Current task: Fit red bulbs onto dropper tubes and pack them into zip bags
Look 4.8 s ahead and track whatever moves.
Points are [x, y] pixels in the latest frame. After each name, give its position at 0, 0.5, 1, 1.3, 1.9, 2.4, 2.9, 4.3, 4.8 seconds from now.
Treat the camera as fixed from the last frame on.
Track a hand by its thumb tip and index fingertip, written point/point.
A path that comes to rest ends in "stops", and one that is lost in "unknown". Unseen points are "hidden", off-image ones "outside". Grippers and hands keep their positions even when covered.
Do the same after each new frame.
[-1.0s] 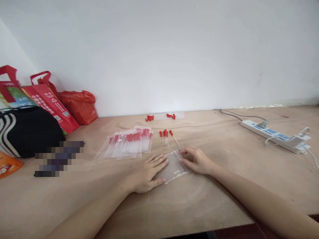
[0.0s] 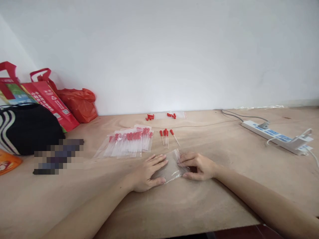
dropper with red bulb: [174, 136] [174, 136] [181, 136] [194, 145] [181, 159] [174, 167] stops
dropper with red bulb: [167, 138] [167, 138] [167, 138] [167, 138] [167, 138] [167, 138] [167, 137] [177, 159] [170, 163]
right hand: [185, 178]/[176, 170] [181, 145]/[178, 141] [177, 133]/[179, 128] [194, 139]/[198, 135] [185, 157]/[185, 155] [183, 160]/[183, 163] [164, 130]/[166, 130] [182, 158]/[182, 154] [177, 141]/[179, 144]

